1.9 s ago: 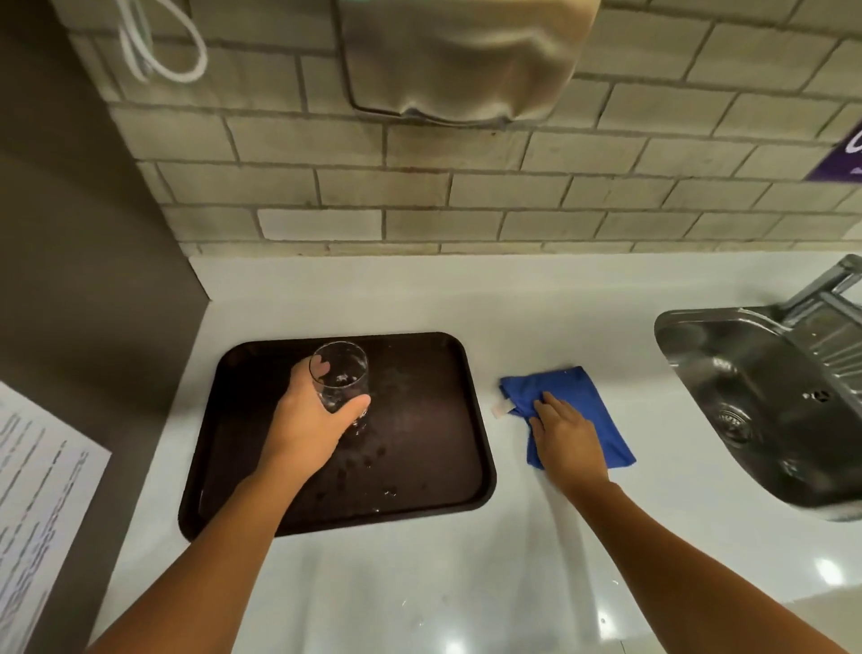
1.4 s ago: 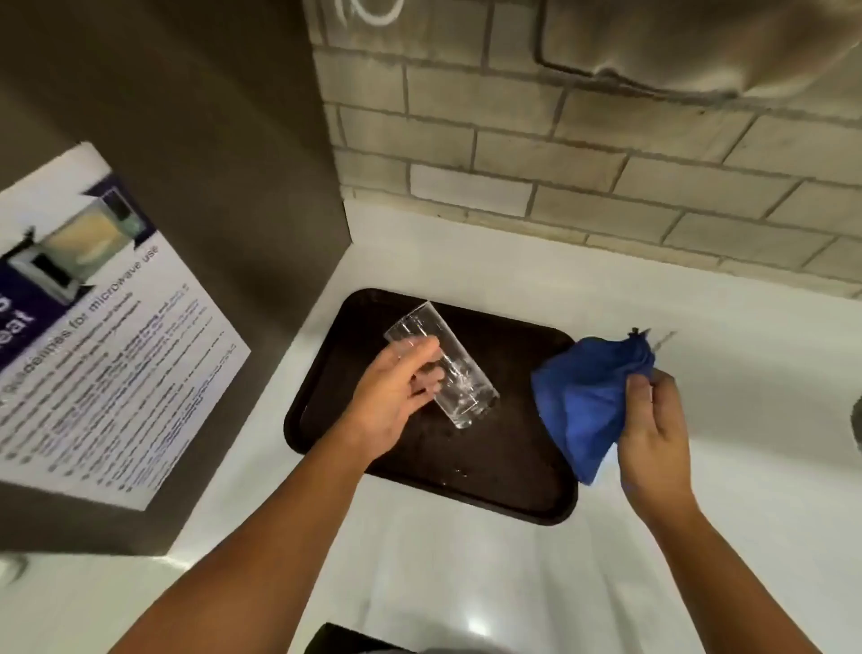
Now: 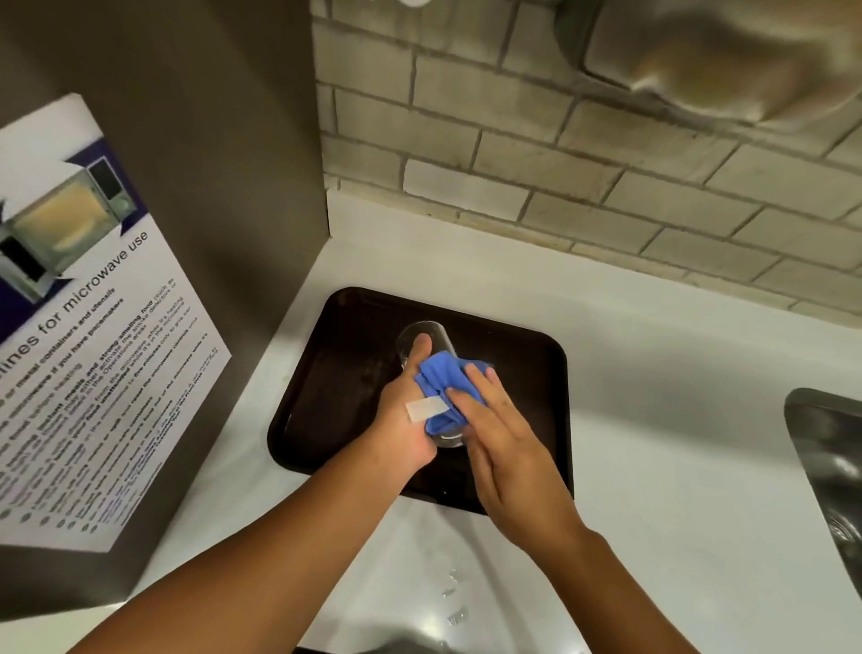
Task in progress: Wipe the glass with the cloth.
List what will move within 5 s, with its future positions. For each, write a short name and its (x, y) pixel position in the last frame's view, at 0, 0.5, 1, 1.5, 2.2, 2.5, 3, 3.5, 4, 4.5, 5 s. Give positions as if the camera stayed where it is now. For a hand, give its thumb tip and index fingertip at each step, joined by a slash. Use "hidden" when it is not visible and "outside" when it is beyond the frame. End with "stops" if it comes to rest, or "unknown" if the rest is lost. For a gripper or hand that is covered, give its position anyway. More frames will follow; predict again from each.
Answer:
clear drinking glass: (431, 378) (440, 376) (448, 370) (448, 364) (452, 366) (479, 369) (456, 371) (476, 376) (474, 396) (469, 383) (457, 352)
blue cloth: (451, 387) (472, 388) (471, 373) (474, 383) (484, 417) (516, 417) (511, 419) (514, 373) (482, 331) (493, 330) (503, 372)
left hand: (431, 344)/(449, 369) (430, 328)/(458, 356) (444, 326)/(464, 354) (455, 318)/(453, 346) (449, 318)/(468, 344) (480, 322)/(490, 342) (433, 317)/(470, 339) (486, 330)/(497, 336) (501, 349)/(486, 330) (495, 337)/(478, 319) (440, 317)/(471, 330)
right hand: (470, 431)/(453, 386) (486, 415)/(481, 366) (497, 411)/(467, 361) (491, 428)/(471, 377) (501, 414)/(484, 361) (525, 373)/(493, 348) (534, 368)/(501, 368) (527, 342)/(505, 323) (510, 381)/(477, 330) (502, 356)/(488, 305) (518, 344)/(500, 317)

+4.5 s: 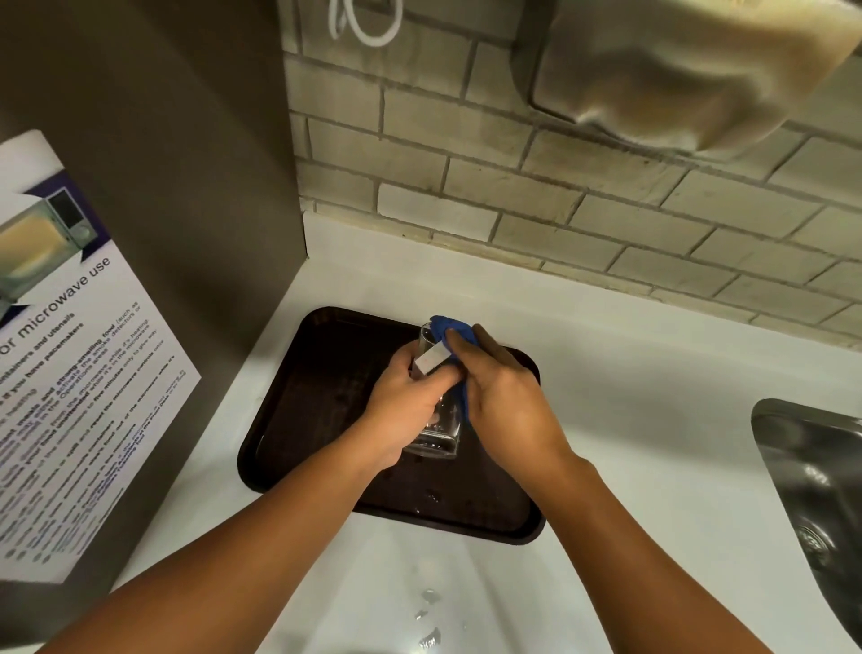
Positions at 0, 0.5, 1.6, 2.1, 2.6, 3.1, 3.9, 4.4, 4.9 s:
clear drinking glass: (436, 401) (425, 370) (432, 356) (447, 355) (438, 357) (436, 357) (444, 348) (448, 353) (474, 373)
blue cloth: (457, 348) (466, 389) (455, 378) (472, 399) (464, 385) (458, 381) (463, 409) (469, 394) (499, 378)
left hand: (462, 355)/(445, 337) (408, 336)/(440, 348) (425, 322)/(438, 339) (444, 319)/(438, 319) (443, 320)/(430, 317) (442, 323)/(435, 318) (463, 316)/(468, 332) (477, 321)/(459, 323) (492, 386)/(462, 335)
right hand: (470, 373)/(454, 323) (483, 361)/(467, 335) (454, 390)/(455, 331) (489, 361)/(468, 329) (477, 360)/(477, 325) (471, 363)/(471, 330) (487, 371)/(472, 343) (487, 375)/(478, 340) (529, 357)/(491, 341)

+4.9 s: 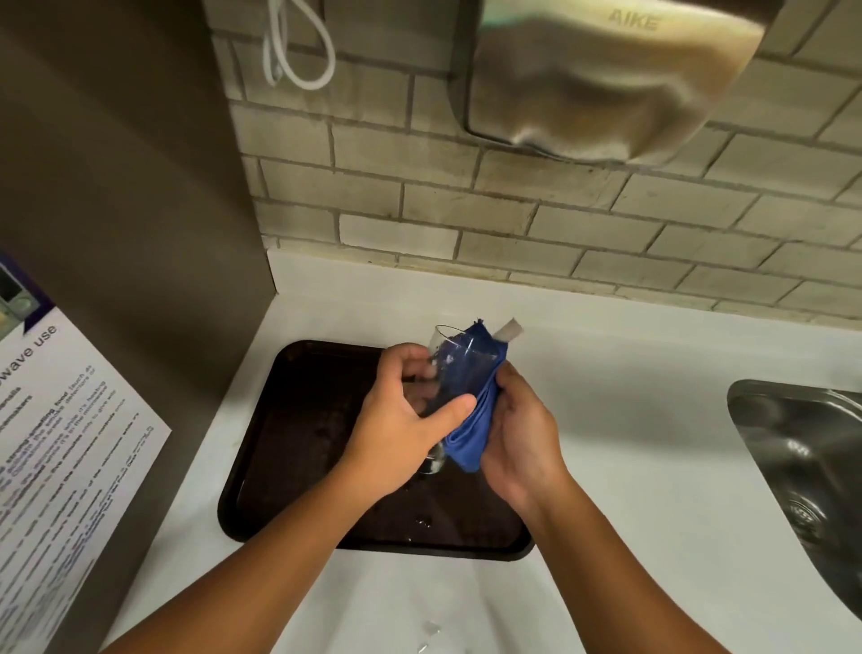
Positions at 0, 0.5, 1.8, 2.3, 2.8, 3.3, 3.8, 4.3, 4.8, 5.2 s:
clear drinking glass: (446, 394) (434, 384) (406, 383) (407, 374) (415, 378) (409, 389) (427, 391) (424, 402) (404, 394) (399, 384)
blue cloth: (473, 395) (454, 423) (421, 380) (433, 454) (436, 433) (441, 383) (440, 356) (448, 385) (425, 409) (426, 418)
left hand: (465, 404)/(431, 357) (456, 401)/(418, 346) (399, 343)/(439, 364) (392, 342)/(416, 353) (417, 359)/(413, 343) (393, 357)/(422, 359) (427, 364)/(419, 340) (429, 382)/(412, 352) (408, 375)/(389, 345) (396, 367)/(389, 341)
right hand: (499, 371)/(461, 360) (481, 386)/(451, 374) (438, 421)/(429, 371) (457, 414)/(432, 392) (456, 406)/(448, 372) (457, 418)/(450, 362) (451, 408)/(445, 343) (449, 402)/(452, 351) (433, 407)/(428, 357) (441, 392)/(429, 358)

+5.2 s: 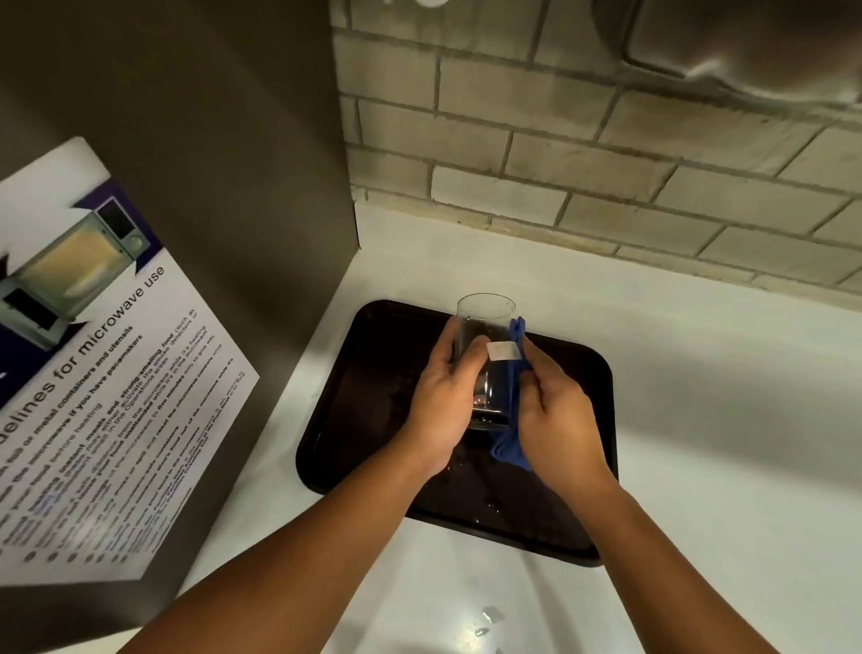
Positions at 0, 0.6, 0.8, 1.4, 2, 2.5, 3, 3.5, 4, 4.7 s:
clear drinking glass: (486, 361) (492, 361) (495, 356) (501, 371) (512, 361) (505, 355) (495, 349) (497, 370) (502, 380) (497, 388)
blue cloth: (512, 402) (522, 392) (517, 404) (524, 402) (530, 403) (520, 341) (522, 363) (529, 399) (538, 387) (520, 399)
left hand: (486, 343)/(479, 313) (479, 333)/(484, 321) (493, 331)/(494, 315) (515, 357)/(477, 321) (545, 376)/(505, 317) (489, 324)/(543, 336) (501, 317)/(530, 333) (501, 340)/(506, 349) (493, 354)/(502, 351) (523, 368)/(483, 341)
right hand: (533, 376)/(522, 337) (545, 374)/(523, 332) (538, 382)/(508, 356) (544, 379)/(525, 344) (547, 376)/(531, 344) (537, 366)/(521, 319) (539, 362)/(530, 317) (542, 362)/(520, 340) (556, 361)/(537, 340) (540, 355)/(507, 349)

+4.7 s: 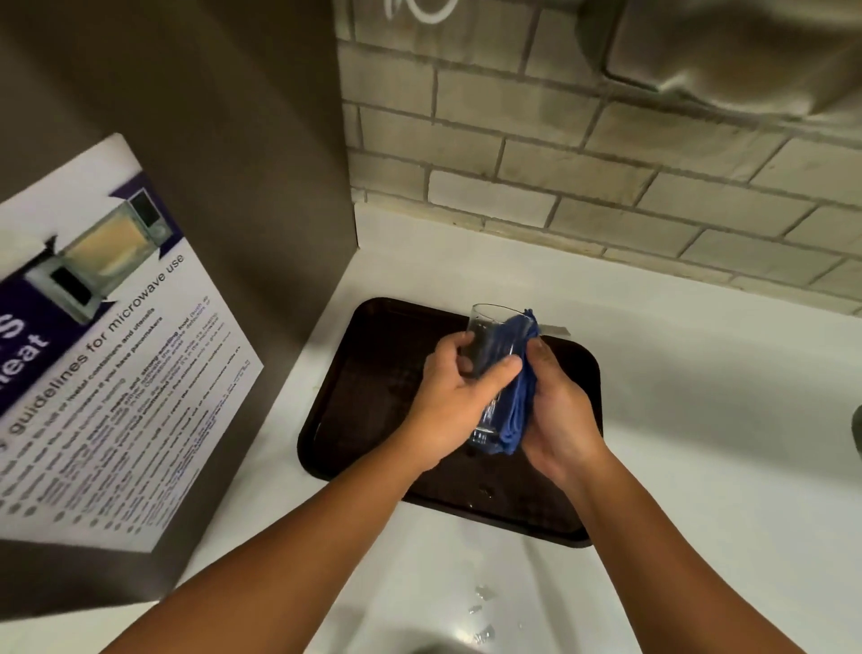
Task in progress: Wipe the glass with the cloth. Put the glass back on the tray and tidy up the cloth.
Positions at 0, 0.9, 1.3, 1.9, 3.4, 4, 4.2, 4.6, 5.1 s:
clear drinking glass: (490, 376) (462, 351) (460, 349) (468, 355) (492, 385) (449, 331) (433, 339) (450, 352) (450, 356)
blue cloth: (512, 387) (490, 394) (488, 405) (496, 396) (511, 404) (479, 425) (512, 405) (526, 400) (515, 403)
left hand: (514, 356)/(478, 333) (450, 318)/(467, 333) (480, 317)/(452, 330) (488, 333)/(449, 333) (478, 358)/(468, 338) (467, 317)/(459, 326) (454, 346)/(432, 333) (471, 385)/(439, 340) (463, 407)/(494, 412)
right hand: (530, 345)/(500, 340) (499, 361)/(487, 340) (494, 365)/(483, 342) (504, 363)/(496, 339) (530, 338)/(491, 346) (482, 396)/(478, 373) (519, 404)/(513, 362) (542, 406)/(531, 353) (539, 403)/(519, 355)

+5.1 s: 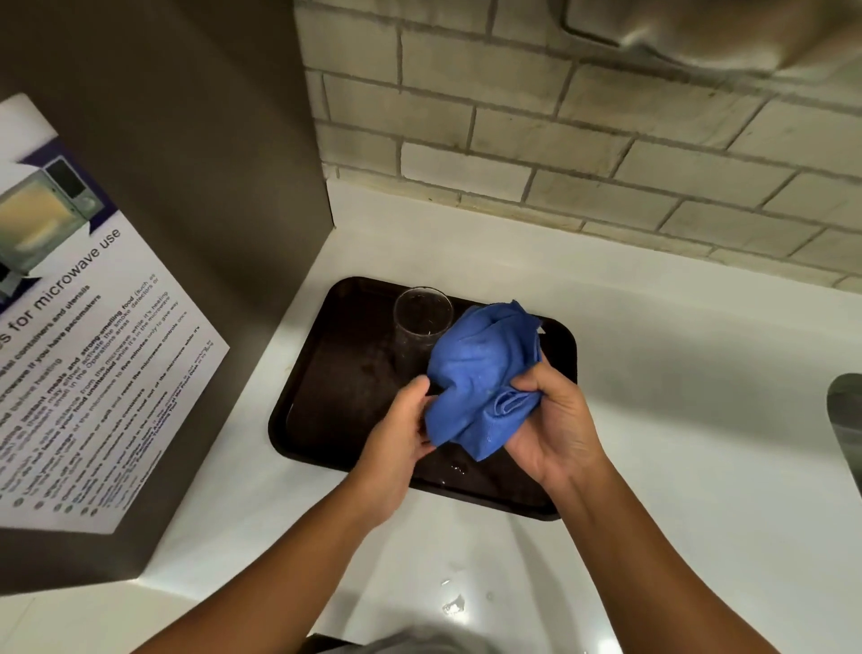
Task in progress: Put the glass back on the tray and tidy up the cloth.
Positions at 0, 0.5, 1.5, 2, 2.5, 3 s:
blue cloth: (482, 379) (503, 412) (660, 448) (639, 438) stops
left hand: (430, 384)/(464, 389) (462, 365)/(446, 379) (631, 444)/(621, 386) (626, 459)/(618, 400) (622, 443)/(610, 386) (578, 388)/(565, 321)
right hand: (504, 378)/(487, 330) (554, 384)/(549, 381) (703, 432)/(707, 418) (654, 441)/(660, 416) (651, 443)/(660, 418) (628, 433)/(643, 410)

